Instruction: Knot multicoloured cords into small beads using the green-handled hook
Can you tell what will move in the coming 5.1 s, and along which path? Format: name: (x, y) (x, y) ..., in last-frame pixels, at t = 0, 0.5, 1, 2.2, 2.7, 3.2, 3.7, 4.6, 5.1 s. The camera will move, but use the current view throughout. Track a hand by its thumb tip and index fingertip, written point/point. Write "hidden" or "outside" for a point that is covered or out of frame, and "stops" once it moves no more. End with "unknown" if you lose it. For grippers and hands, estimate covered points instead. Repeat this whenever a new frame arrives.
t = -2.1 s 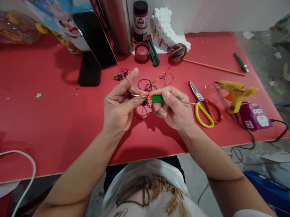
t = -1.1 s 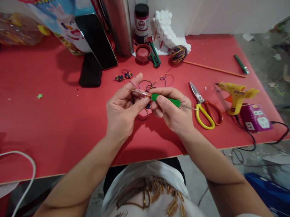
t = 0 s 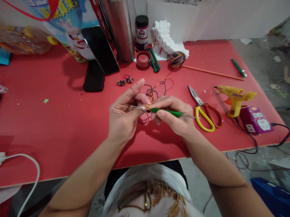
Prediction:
green-handled crochet hook: (166, 112) (172, 103) (168, 100) (164, 100) (165, 100) (163, 99) (161, 104) (174, 104) (175, 103)
multicoloured cord with partly knotted bead: (148, 110) (153, 105) (152, 104) (150, 103) (148, 101) (147, 101) (147, 103) (148, 115) (147, 114)
left hand: (153, 106)/(143, 82) (155, 107)/(147, 85) (154, 106)/(147, 85) (153, 104)/(142, 79) (152, 103)/(141, 78) (152, 103)/(142, 79) (150, 106)/(145, 88) (150, 119)/(158, 92) (148, 119)/(159, 92)
right hand: (156, 115)/(152, 109) (165, 98)/(159, 95) (163, 95)/(158, 93) (166, 94)/(156, 93) (165, 94)/(156, 91) (164, 95)/(154, 93) (159, 101)/(151, 91) (167, 91)/(163, 104) (168, 89)/(163, 102)

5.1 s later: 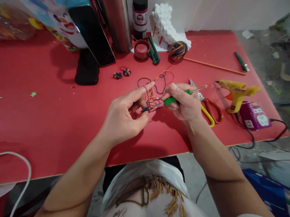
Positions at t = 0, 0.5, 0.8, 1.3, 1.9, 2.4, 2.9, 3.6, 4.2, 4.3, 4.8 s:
green-handled crochet hook: (177, 97) (176, 97) (176, 97) (175, 98) (177, 99) (176, 97) (178, 98) (174, 102) (164, 113) (167, 112) (179, 105)
multicoloured cord with partly knotted bead: (146, 109) (145, 108) (145, 107) (143, 101) (146, 99) (144, 101) (145, 99) (143, 94) (145, 96) (146, 96) (144, 99)
left hand: (147, 114)/(160, 84) (148, 113)/(156, 84) (148, 112)/(155, 87) (148, 104)/(147, 77) (149, 101)/(147, 78) (147, 105)/(152, 79) (149, 102)/(150, 79) (149, 97)/(144, 77) (150, 95)/(147, 73) (149, 96)/(148, 75) (145, 100)/(148, 77)
right hand: (170, 81)/(163, 96) (169, 80)/(164, 96) (169, 80)/(163, 96) (172, 84)/(160, 93) (173, 82)/(161, 94) (179, 79)/(159, 89) (185, 82)/(159, 90) (167, 93)/(156, 94) (148, 113)/(146, 99) (151, 111)/(149, 100) (171, 93)/(161, 101)

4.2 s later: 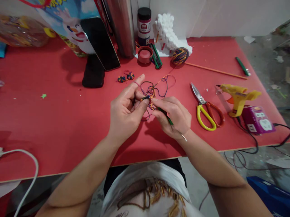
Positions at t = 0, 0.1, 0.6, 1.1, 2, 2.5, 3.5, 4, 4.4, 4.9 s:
green-handled crochet hook: (166, 116) (169, 114) (179, 108) (183, 102) (175, 98) (170, 98) (172, 103) (171, 103) (172, 103) (171, 100)
multicoloured cord with partly knotted bead: (148, 99) (148, 99) (146, 102) (149, 105) (150, 97) (148, 99) (151, 104) (153, 104) stops
left hand: (153, 98)/(150, 78) (151, 99)/(151, 80) (148, 103)/(151, 81) (153, 106)/(154, 87) (155, 103)/(148, 81) (156, 101)/(150, 83) (152, 103)/(148, 85) (156, 105)/(151, 89) (155, 104)/(151, 85) (156, 102)/(148, 79)
right hand: (150, 115)/(149, 102) (153, 114)/(151, 103) (173, 97)/(162, 104) (177, 86)/(169, 99) (176, 78)/(167, 91) (170, 81)/(162, 94) (169, 91)/(159, 101) (172, 87)/(160, 100) (172, 90)/(161, 98) (166, 92)/(160, 94)

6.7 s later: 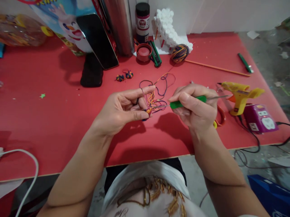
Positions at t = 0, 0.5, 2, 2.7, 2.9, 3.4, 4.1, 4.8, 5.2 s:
green-handled crochet hook: (188, 102) (171, 102) (168, 96) (166, 97) (166, 98) (166, 98) (165, 99) (181, 101) (180, 101)
multicoloured cord with partly knotted bead: (147, 113) (152, 106) (152, 99) (151, 99) (150, 100) (149, 101) (148, 103) (152, 115) (150, 112)
left hand: (152, 117)/(153, 87) (158, 108)/(152, 80) (156, 102)/(148, 86) (155, 99)/(148, 83) (154, 100)/(145, 79) (154, 100)/(141, 75) (153, 105)/(145, 77) (154, 121)/(164, 89) (151, 117)/(159, 89)
right hand: (181, 90)/(173, 99) (170, 88)/(160, 97) (169, 85)/(159, 89) (166, 85)/(156, 89) (166, 86)/(156, 89) (165, 88)/(154, 90) (166, 90)/(151, 92) (171, 92)/(165, 104) (167, 92)/(164, 103)

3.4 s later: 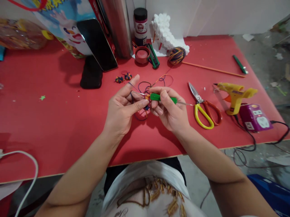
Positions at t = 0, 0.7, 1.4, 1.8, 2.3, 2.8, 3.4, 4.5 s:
green-handled crochet hook: (163, 98) (162, 100) (177, 101) (176, 101) (176, 101) (167, 110) (154, 116) (173, 100)
multicoloured cord with partly knotted bead: (147, 101) (146, 104) (150, 115) (148, 112) (147, 110) (146, 105) (142, 102) (149, 106)
left hand: (151, 101)/(139, 77) (150, 105)/(143, 79) (153, 120)/(161, 90) (149, 117)/(156, 90) (148, 114)/(154, 88) (149, 109)/(146, 88) (148, 100)/(142, 79) (150, 107)/(151, 87)
right hand: (161, 89)/(151, 91) (163, 91)/(148, 93) (168, 93)/(163, 104) (164, 93)/(162, 103) (164, 93)/(163, 103) (158, 106)/(151, 107) (141, 111)/(142, 101) (165, 90)/(161, 103)

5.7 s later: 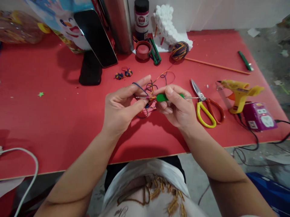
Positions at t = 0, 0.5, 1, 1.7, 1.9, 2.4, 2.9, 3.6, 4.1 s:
left hand: (150, 99)/(148, 93) (150, 98)/(144, 73) (154, 97)/(142, 69) (154, 99)/(144, 69) (152, 97)/(141, 68) (153, 97)/(142, 69) (151, 98)/(143, 72) (151, 96)/(138, 67) (149, 93)/(138, 69)
right hand: (166, 85)/(156, 93) (164, 94)/(153, 97) (168, 84)/(157, 89) (166, 93)/(154, 95) (168, 83)/(158, 86) (173, 80)/(159, 85) (171, 79)/(155, 87) (164, 85)/(153, 86) (163, 84)/(151, 86)

